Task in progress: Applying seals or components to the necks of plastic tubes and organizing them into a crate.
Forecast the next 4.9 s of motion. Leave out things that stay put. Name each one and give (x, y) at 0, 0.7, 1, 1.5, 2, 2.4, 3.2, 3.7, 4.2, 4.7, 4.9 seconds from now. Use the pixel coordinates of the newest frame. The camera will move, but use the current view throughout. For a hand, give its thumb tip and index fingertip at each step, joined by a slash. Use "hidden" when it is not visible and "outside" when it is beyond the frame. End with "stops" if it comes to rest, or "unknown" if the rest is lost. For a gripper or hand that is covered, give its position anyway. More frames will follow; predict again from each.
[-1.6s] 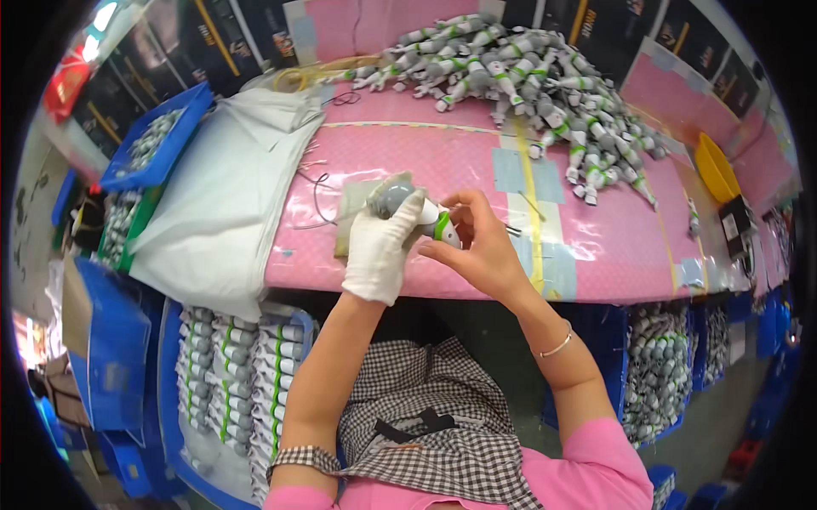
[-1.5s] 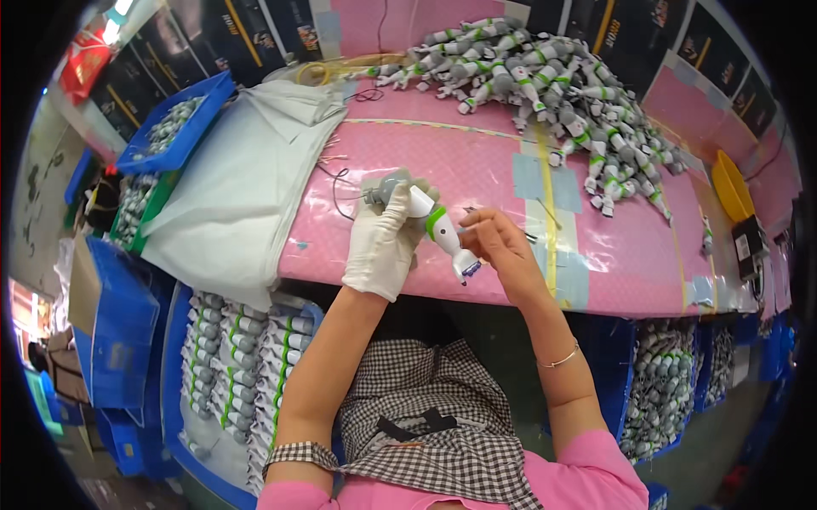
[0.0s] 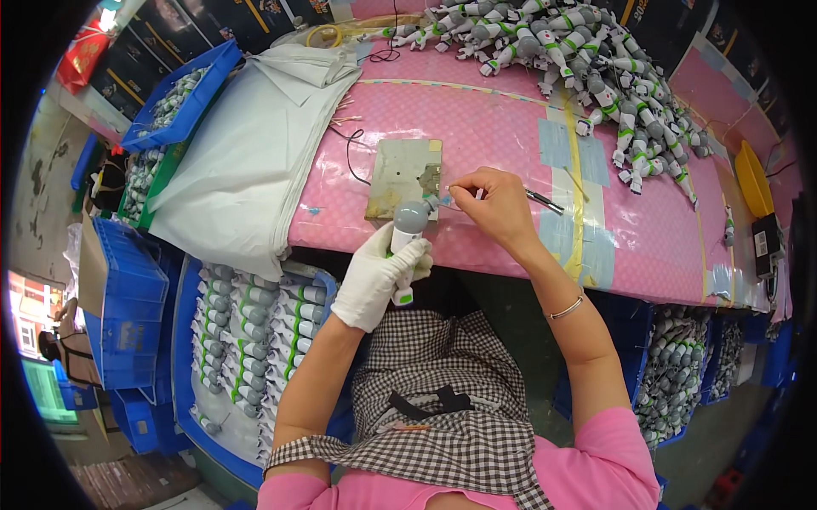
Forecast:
white, green and gray toy arm: (405, 250) (403, 238) (383, 245) (264, 342) (236, 427) hidden hidden hidden hidden hidden hidden
white, green and gray toy arm: hidden hidden hidden hidden hidden hidden (508, 98) (413, 182) (409, 257) (410, 252) (407, 245)
left hand: (420, 241)/(421, 236) (405, 205)/(421, 212) (346, 217)/(391, 215) (230, 332)/(252, 314) (252, 437)/(248, 424) (250, 428)/(248, 421) (327, 246)/(320, 228) (375, 156)/(407, 151) (375, 216)/(426, 219) (418, 235)/(424, 234) (414, 222)/(424, 222)
right hand: (455, 190)/(455, 186) (449, 186)/(457, 193) (453, 151)/(440, 162) (458, 155)/(452, 158) (459, 121)/(449, 121) (518, 111)/(517, 113) (519, 126)/(497, 121) (443, 264)/(439, 199) (477, 155)/(463, 149) (455, 193)/(452, 192) (453, 189)/(454, 186)

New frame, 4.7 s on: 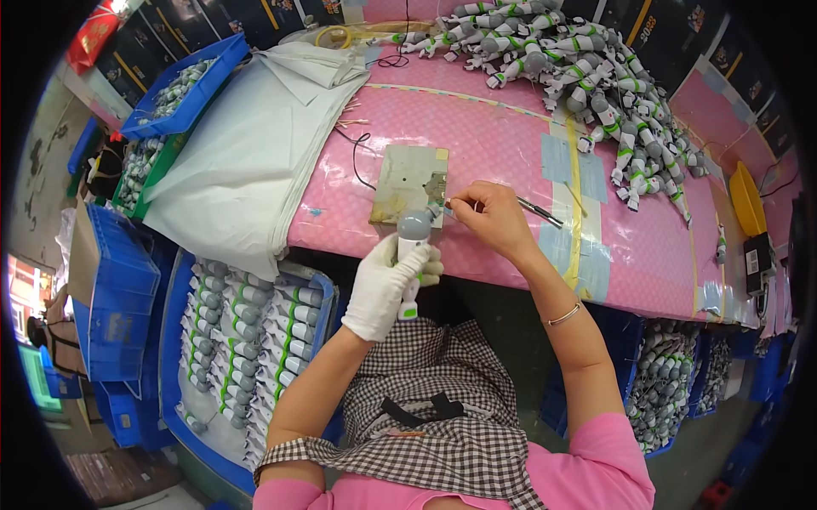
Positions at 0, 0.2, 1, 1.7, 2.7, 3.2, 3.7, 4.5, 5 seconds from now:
white, green and gray toy arm: (411, 259) (409, 251) (396, 250) (201, 415) hidden hidden hidden hidden hidden
white, green and gray toy arm: hidden hidden hidden hidden (355, 214) (352, 231) (392, 192) (403, 184) (403, 183)
thin cotton swab: (576, 199) (576, 199) (576, 199) (576, 199) (576, 199) (576, 199) (557, 180) (410, 193) (411, 193)
left hand: (421, 242)/(426, 241) (417, 228)/(426, 230) (384, 217)/(411, 227) (207, 418)/(204, 409) (295, 273)/(313, 252) (321, 204)/(351, 192) (369, 164)/(394, 161) (379, 158)/(402, 156) (379, 157)/(401, 156)
right hand: (457, 202)/(454, 201) (455, 198)/(457, 195) (474, 166)/(471, 176) (540, 82)/(534, 85) (381, 255)/(360, 254) (522, 204)/(527, 202) (551, 183)/(554, 179) (425, 204)/(418, 193) (427, 206)/(421, 193)

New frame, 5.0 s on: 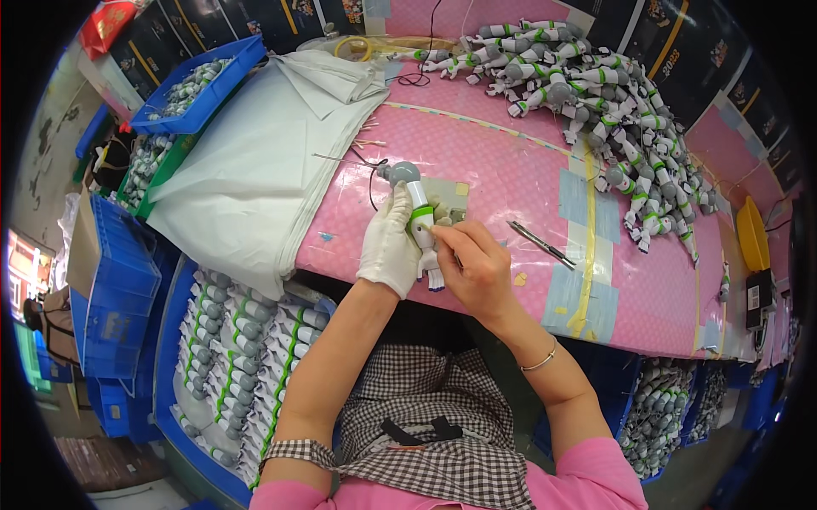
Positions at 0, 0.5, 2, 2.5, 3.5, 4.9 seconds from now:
white, green and gray toy arm: (420, 214) (419, 215) (420, 215) (427, 217) (423, 218) (288, 136)
thin cotton swab: (430, 229) (428, 230) (427, 222) (426, 233) (474, 176) (335, 30)
left hand: (397, 185)/(420, 185) (394, 188)/(420, 187) (392, 187)/(424, 189) (402, 188)/(432, 193) (402, 184)/(430, 195) (296, 123)/(297, 127)
right hand: (444, 241)/(439, 229) (443, 240)/(437, 229) (443, 236)/(441, 224) (445, 241)/(439, 228) (485, 189)/(479, 179) (349, 29)/(348, 27)

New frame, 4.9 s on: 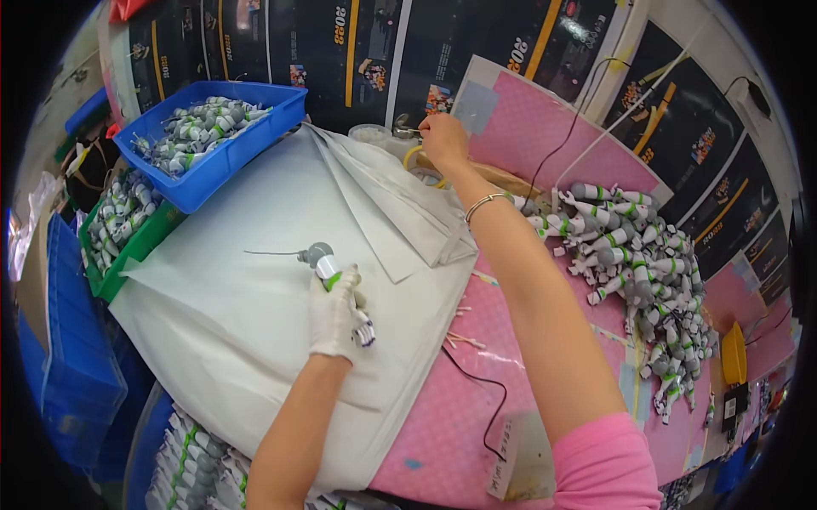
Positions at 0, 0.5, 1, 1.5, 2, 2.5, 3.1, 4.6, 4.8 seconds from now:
white, green and gray toy arm: (334, 282) (347, 290) (371, 286) (553, 501) (557, 498) (562, 502) (562, 502) (544, 503) (545, 509)
thin cotton swab: (412, 130) (408, 132) (574, 321) (616, 472) (586, 499) (574, 503) (574, 501) (606, 471) (607, 461)
left hand: (351, 269)/(346, 270) (369, 287)/(360, 285) (359, 282)/(375, 266) (558, 480)/(577, 468) (557, 474)/(560, 495) (569, 477)/(563, 494) (567, 477)/(561, 498) (536, 474)/(570, 488) (540, 479)/(569, 507)
right hand: (424, 132)/(422, 129) (422, 133)/(420, 131) (581, 332)/(577, 320) (615, 480)/(615, 474) (590, 502)/(595, 498) (580, 506)/(584, 503) (580, 504)/(584, 501) (605, 478)/(608, 473) (608, 468)/(610, 463)

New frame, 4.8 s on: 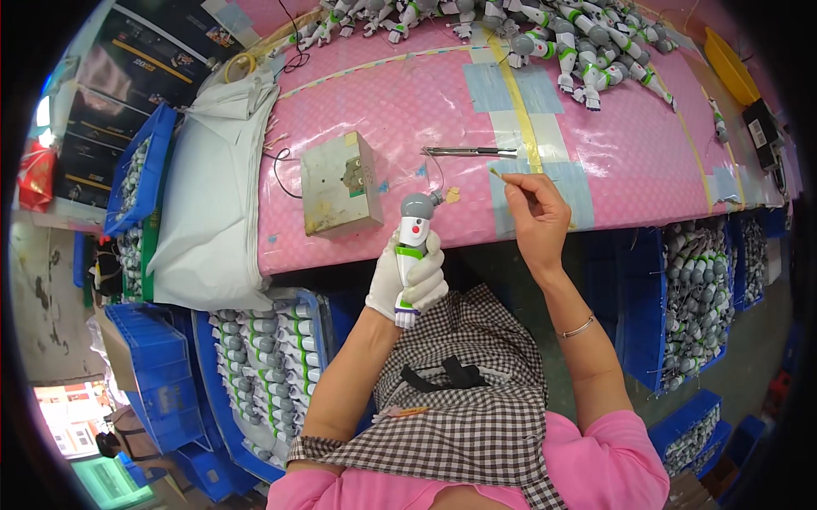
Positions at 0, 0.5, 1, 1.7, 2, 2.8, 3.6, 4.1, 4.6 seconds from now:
white, green and gray toy arm: (411, 251) (433, 241) (440, 237) (443, 234) (441, 236) stops
thin cotton swab: (499, 176) (467, 210) (433, 227) (444, 209) (437, 222) (439, 244) stops
left hand: (393, 217)/(434, 243) (448, 260)/(422, 212) (453, 255)/(426, 214) (453, 254)/(427, 214) (453, 251)/(427, 213) (422, 245)/(449, 250) stops
right hand: (511, 186)/(506, 178) (489, 221)/(483, 209) (465, 228)/(455, 217) (470, 222)/(458, 212) (468, 221)/(456, 213) (467, 256)/(460, 244) stops

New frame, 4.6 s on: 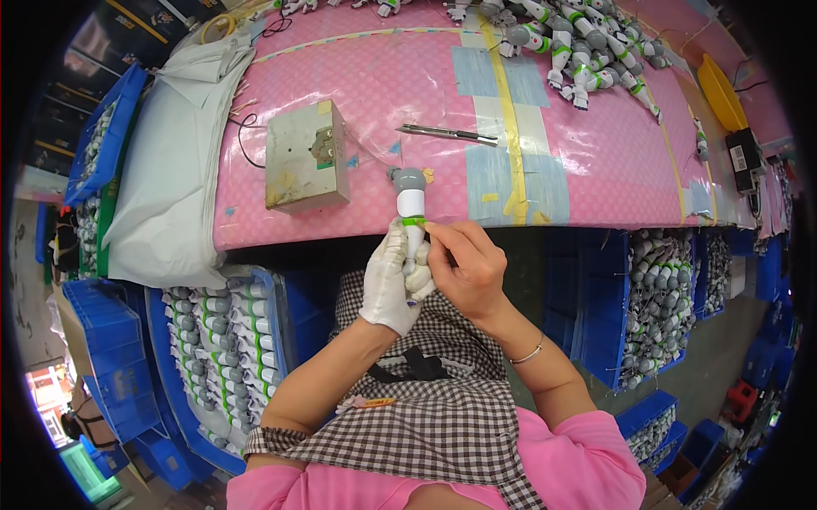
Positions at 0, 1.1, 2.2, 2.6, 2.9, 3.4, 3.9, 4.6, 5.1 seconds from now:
white, green and gray toy arm: (412, 223) (411, 221) (418, 206) (408, 209) (412, 206) (409, 215) (397, 227) (409, 221) (411, 220)
thin cotton swab: (420, 224) (419, 221) (519, 163) (519, 163) (519, 163) (519, 163) (519, 163) (396, 231) (389, 225)
left hand: (390, 223)/(419, 229) (389, 221)/(419, 232) (436, 217)/(421, 189) (401, 178)/(413, 199) (371, 166)/(413, 178) (404, 183)/(419, 194) (377, 214)/(416, 214) (376, 204)/(426, 218) (379, 203)/(424, 219)
right hand: (437, 237)/(433, 225) (435, 236)/(431, 224) (420, 260)/(437, 238) (412, 267)/(430, 255) (415, 264)/(431, 252) (413, 272)/(428, 258) (494, 185)/(503, 170) (429, 237)/(423, 227) (426, 234)/(421, 224)

